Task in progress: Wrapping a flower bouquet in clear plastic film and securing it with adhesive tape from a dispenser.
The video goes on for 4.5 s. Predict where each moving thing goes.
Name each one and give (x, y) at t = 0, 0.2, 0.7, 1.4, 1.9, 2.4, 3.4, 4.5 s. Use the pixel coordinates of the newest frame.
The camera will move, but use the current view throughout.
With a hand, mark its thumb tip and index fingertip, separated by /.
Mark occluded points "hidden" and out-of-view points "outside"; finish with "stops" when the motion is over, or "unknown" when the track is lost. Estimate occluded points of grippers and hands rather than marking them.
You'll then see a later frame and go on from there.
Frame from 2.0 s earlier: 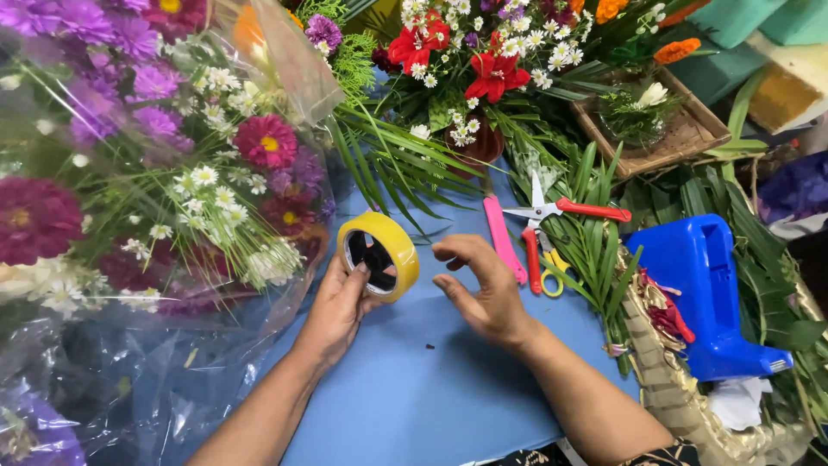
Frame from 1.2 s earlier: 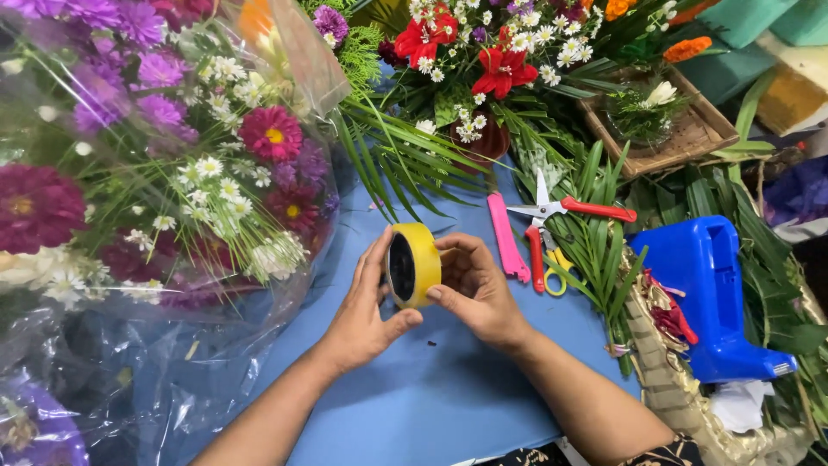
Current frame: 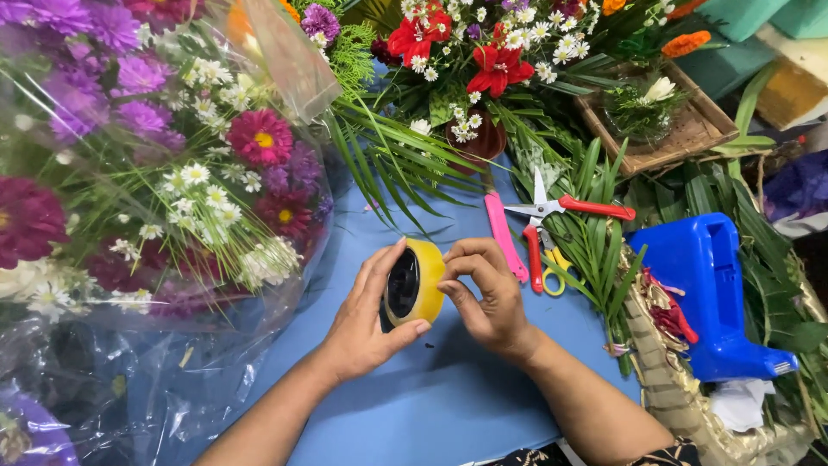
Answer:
yellowish adhesive tape roll: (414, 283) (414, 283) (414, 285) (416, 290) (421, 293) (403, 277) (397, 274) (393, 273)
left hand: (427, 328)/(403, 242) (429, 330)/(403, 242) (426, 332)/(404, 240) (439, 343)/(399, 244) (440, 331)/(418, 258) (402, 299)/(420, 268) (396, 301)/(425, 269) (402, 290)/(433, 276)
right hand: (443, 278)/(446, 281) (445, 276)/(448, 282) (459, 266)/(458, 277) (470, 281)/(464, 278) (488, 275)/(485, 272) (504, 262)/(502, 262) (499, 280)/(488, 286) (478, 308)/(474, 314)

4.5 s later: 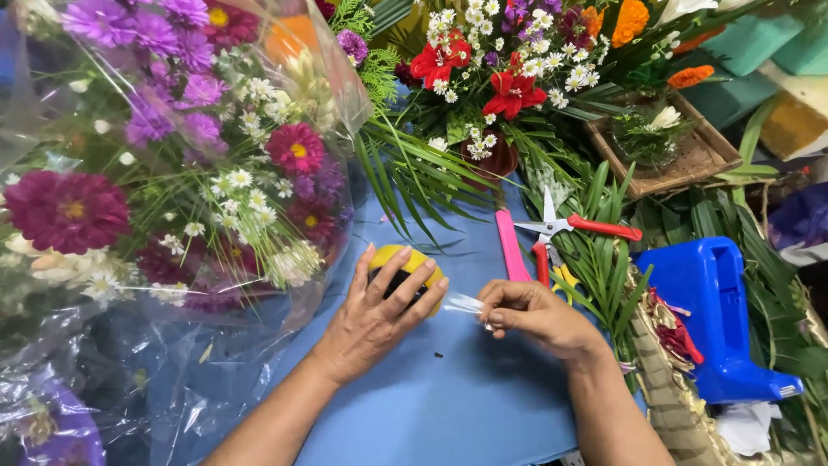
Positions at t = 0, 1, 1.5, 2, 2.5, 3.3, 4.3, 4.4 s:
yellowish adhesive tape roll: (406, 280) (420, 288) (436, 283) (664, 260) (782, 294) (747, 299) (738, 300) (739, 303)
left hand: (414, 296)/(445, 283) (418, 316)/(427, 264) (441, 334)/(426, 262) (438, 342)/(426, 268) stops
right hand: (486, 317)/(482, 323) (480, 315)/(479, 318) (497, 309)/(492, 316) (750, 302)/(737, 300) outside (807, 298)/(799, 302) (783, 316)/(770, 316) (783, 320)/(771, 319)

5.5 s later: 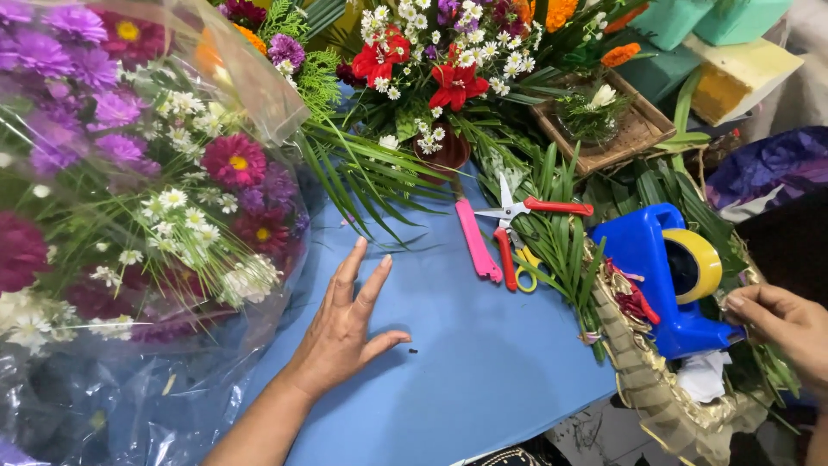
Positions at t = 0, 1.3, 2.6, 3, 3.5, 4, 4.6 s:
right hand: (732, 298)/(723, 306) (732, 332)/(726, 323) (735, 341)/(734, 320) (739, 341)/(743, 315) (730, 346)/(736, 320) (726, 336)/(732, 323) (731, 339)/(737, 317)

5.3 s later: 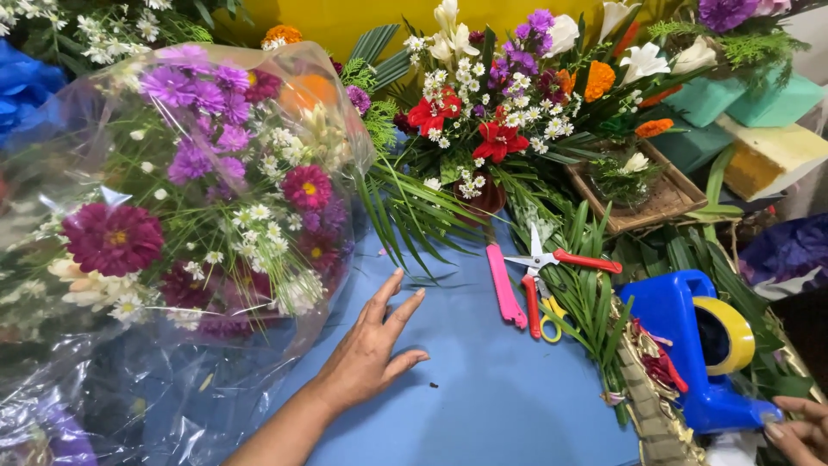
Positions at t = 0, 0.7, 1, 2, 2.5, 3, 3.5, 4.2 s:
left hand: (425, 356)/(421, 295) (425, 356)/(422, 294) (424, 353)/(421, 292) (392, 309)/(385, 292) (335, 339)/(343, 331) (274, 350)/(264, 343) (248, 330)/(250, 333) (253, 330)/(247, 329)
right hand: (766, 427)/(777, 399) (760, 417)/(770, 404) (788, 380)/(767, 367) (392, 283)/(383, 261) (393, 285)/(390, 280) (383, 298)/(379, 296) (331, 323)/(344, 305) (304, 323)/(315, 278)

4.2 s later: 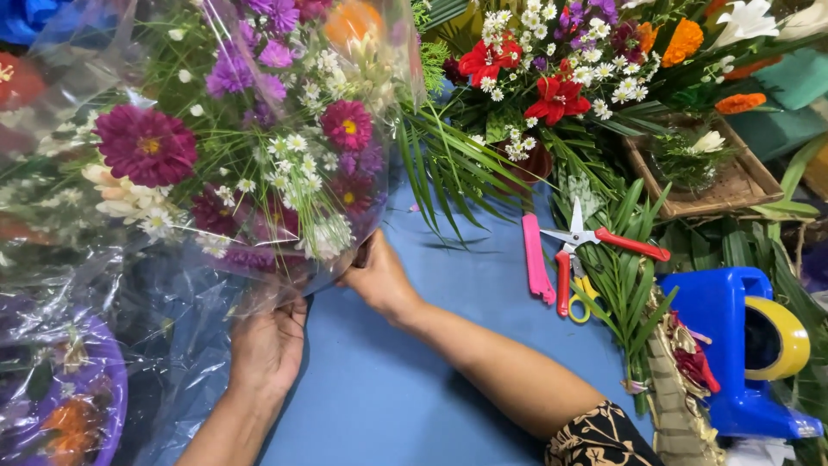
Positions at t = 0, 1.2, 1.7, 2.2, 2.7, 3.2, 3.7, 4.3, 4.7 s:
flower bouquet in clear plastic film: (247, 128) (245, 122) (239, 111) (221, 90) (222, 91) (227, 90) (224, 88) (217, 81) (213, 81)
left hand: (280, 273)/(274, 272) (278, 269)/(269, 268) (277, 267)/(264, 264) (272, 268)/(268, 264) (268, 265)/(270, 263) stops
right hand: (330, 273)/(344, 230) (316, 267)/(345, 218) (319, 264)/(342, 223) (315, 259)/(337, 229) (311, 256)/(334, 227) (311, 250)/(336, 225) (310, 248)/(336, 224) (317, 245)/(332, 222) (310, 252)/(329, 222)

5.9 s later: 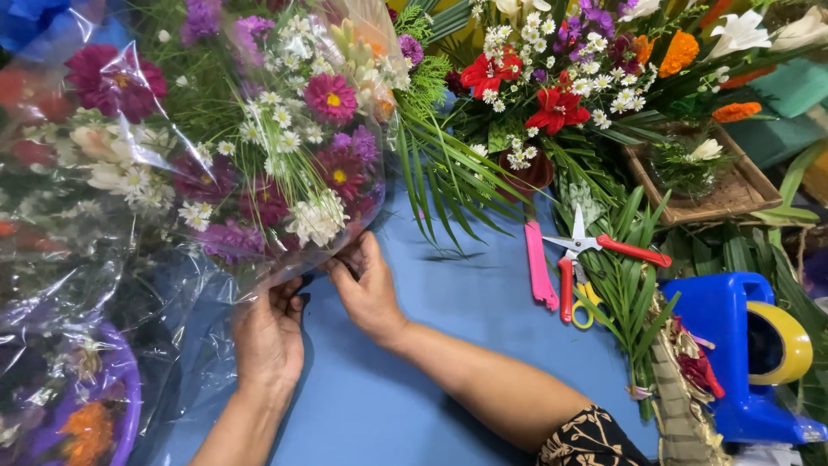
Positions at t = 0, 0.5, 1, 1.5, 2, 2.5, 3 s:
flower bouquet in clear plastic film: (229, 100) (227, 101) (231, 105) (232, 106) (234, 107) (234, 113) (239, 129)
right hand: (326, 260)/(334, 242) (331, 266)/(340, 256) (335, 268)/(345, 251) (351, 271)/(338, 265) (327, 276)/(320, 271) (338, 267)/(325, 258) (389, 236)/(373, 230)

